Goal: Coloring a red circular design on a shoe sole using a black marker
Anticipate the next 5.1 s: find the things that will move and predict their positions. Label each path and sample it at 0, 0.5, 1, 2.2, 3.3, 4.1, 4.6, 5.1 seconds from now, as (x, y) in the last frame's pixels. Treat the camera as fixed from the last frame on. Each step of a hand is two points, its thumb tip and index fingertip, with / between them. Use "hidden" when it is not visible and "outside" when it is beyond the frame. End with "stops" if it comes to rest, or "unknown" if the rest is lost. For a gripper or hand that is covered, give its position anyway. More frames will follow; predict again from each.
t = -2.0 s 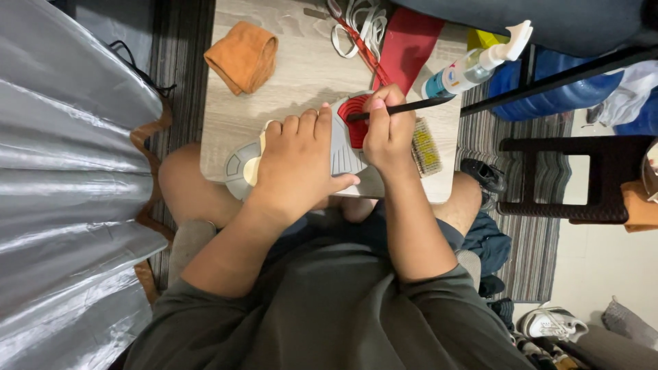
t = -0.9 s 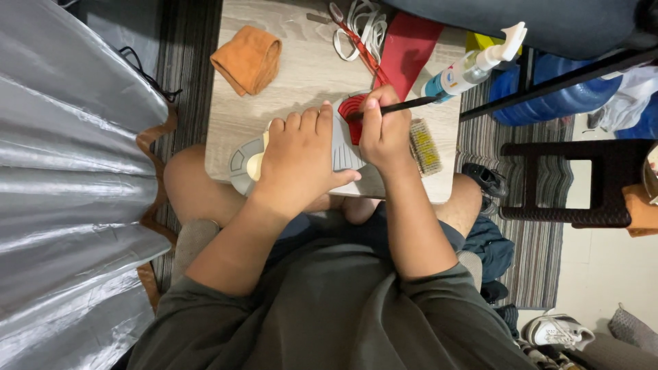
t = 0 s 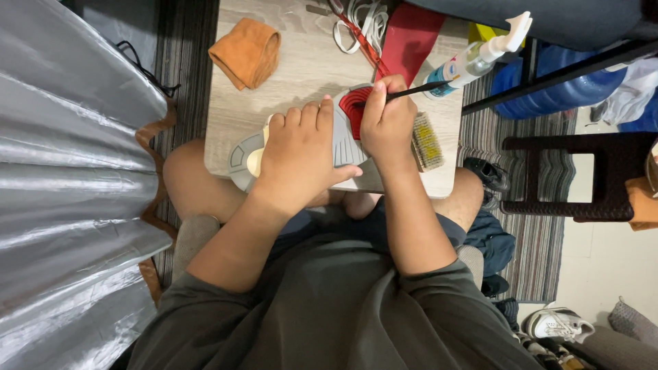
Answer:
black marker: (401, 94) (396, 95) (392, 109) (386, 106) (391, 87) (389, 88) (385, 103) (380, 91)
right hand: (383, 84)/(377, 90) (383, 86)/(377, 89) (371, 97)/(361, 106) (365, 95)/(359, 101) (371, 83)/(369, 90) (365, 85)/(362, 94) (362, 93)/(355, 101) (360, 86)/(362, 94)

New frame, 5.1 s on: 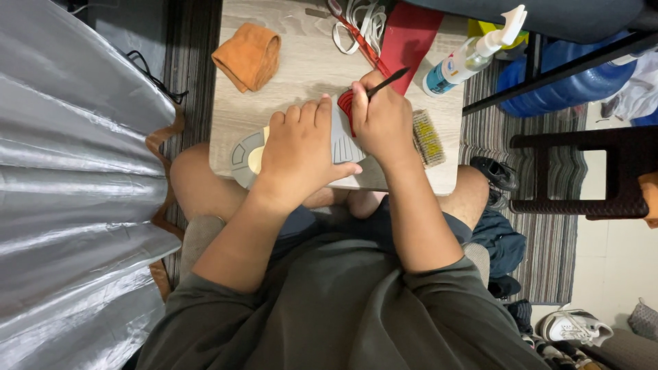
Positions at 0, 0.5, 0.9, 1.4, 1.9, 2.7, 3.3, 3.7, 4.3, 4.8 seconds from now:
black marker: (377, 88) (380, 84) (375, 85) (369, 98) (372, 85) (361, 83) (374, 77) (368, 77) (423, 91) (425, 96)
right hand: (357, 84)/(360, 92) (366, 80)/(369, 90) (360, 83)/(365, 90) (349, 95)/(352, 103) (351, 86)/(360, 94) (347, 86)/(354, 96) (354, 83)/(363, 90) (347, 84)/(358, 97) (398, 86)/(374, 95) (425, 111)/(400, 116)

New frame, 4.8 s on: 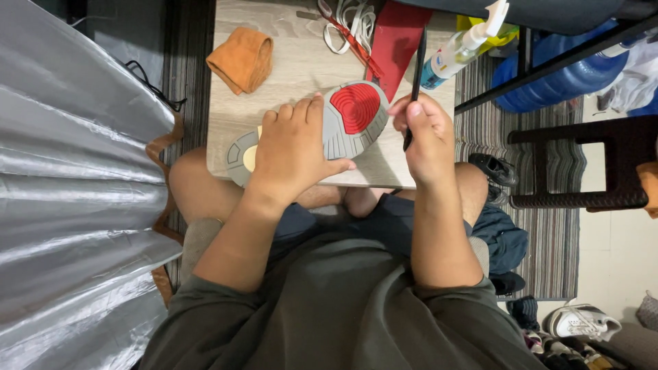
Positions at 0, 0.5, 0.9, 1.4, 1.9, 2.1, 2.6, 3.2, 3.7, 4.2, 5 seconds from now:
black marker: (415, 89) (414, 95) (388, 91) (386, 87) (382, 83) (377, 82) (372, 83) (383, 77) (385, 78) (369, 77) (361, 83)
right hand: (416, 104)/(392, 111) (402, 93)/(388, 94) (373, 93)/(359, 94) (372, 91)/(356, 95) (368, 85)/(359, 89) (362, 89)/(355, 94) (357, 90)/(353, 91) (365, 80)/(369, 84) (370, 83)/(374, 84) (357, 81)/(356, 89) (347, 88)/(352, 94)

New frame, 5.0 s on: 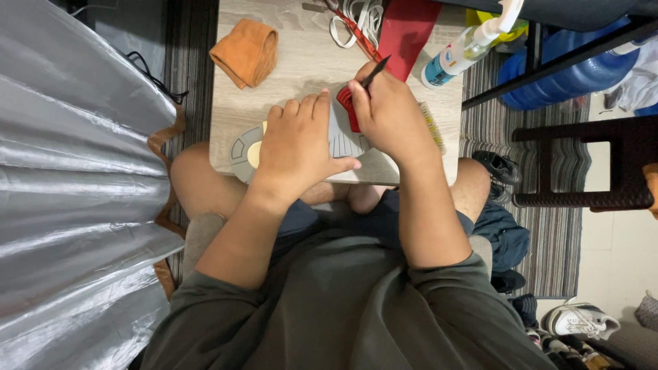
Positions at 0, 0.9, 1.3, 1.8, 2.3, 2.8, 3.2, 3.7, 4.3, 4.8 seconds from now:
black marker: (369, 78) (371, 74) (370, 76) (393, 70) (373, 75) (369, 77) (377, 72) (411, 68) (392, 67) (379, 71)
right hand: (354, 84)/(359, 89) (358, 80)/(359, 89) (353, 83)/(356, 91) (373, 78)/(382, 85) (360, 77)/(364, 90) (352, 86)/(357, 96) (358, 79)/(359, 86) (386, 75)/(386, 88) (364, 84)/(364, 86) (359, 89)/(351, 88)

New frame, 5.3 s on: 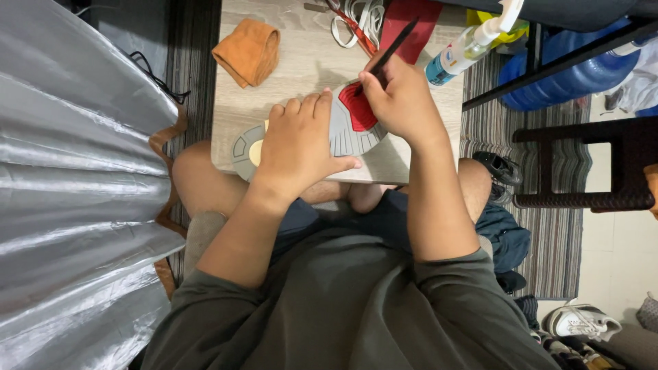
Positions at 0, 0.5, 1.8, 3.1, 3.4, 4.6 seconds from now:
black marker: (388, 56) (394, 59) (380, 64) (374, 78) (365, 86) (399, 66)
right hand: (366, 74)/(368, 76) (374, 74)/(378, 83) (358, 79)/(360, 84) (353, 87)/(354, 93) (349, 91)/(352, 96) (377, 74)/(379, 83)

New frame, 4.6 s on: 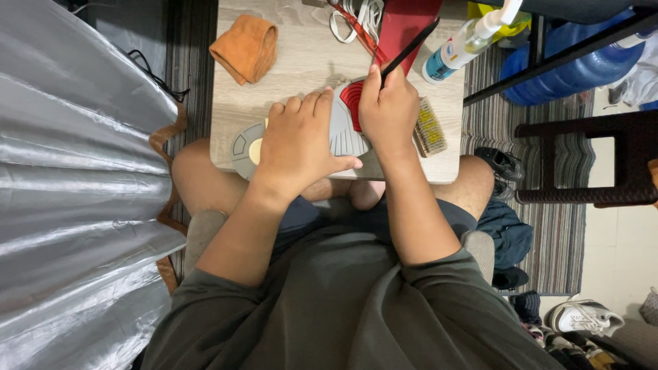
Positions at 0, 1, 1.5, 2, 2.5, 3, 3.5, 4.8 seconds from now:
black marker: (399, 60) (360, 74) (377, 56) (421, 65) (402, 73) (393, 73) (383, 75) (389, 73)
right hand: (376, 69)/(379, 78) (345, 84)/(349, 90) (359, 71)/(367, 85) (385, 76)/(396, 65) (379, 76)/(376, 80) (366, 76)/(365, 84) (361, 80)/(360, 86) (368, 74)/(367, 83)

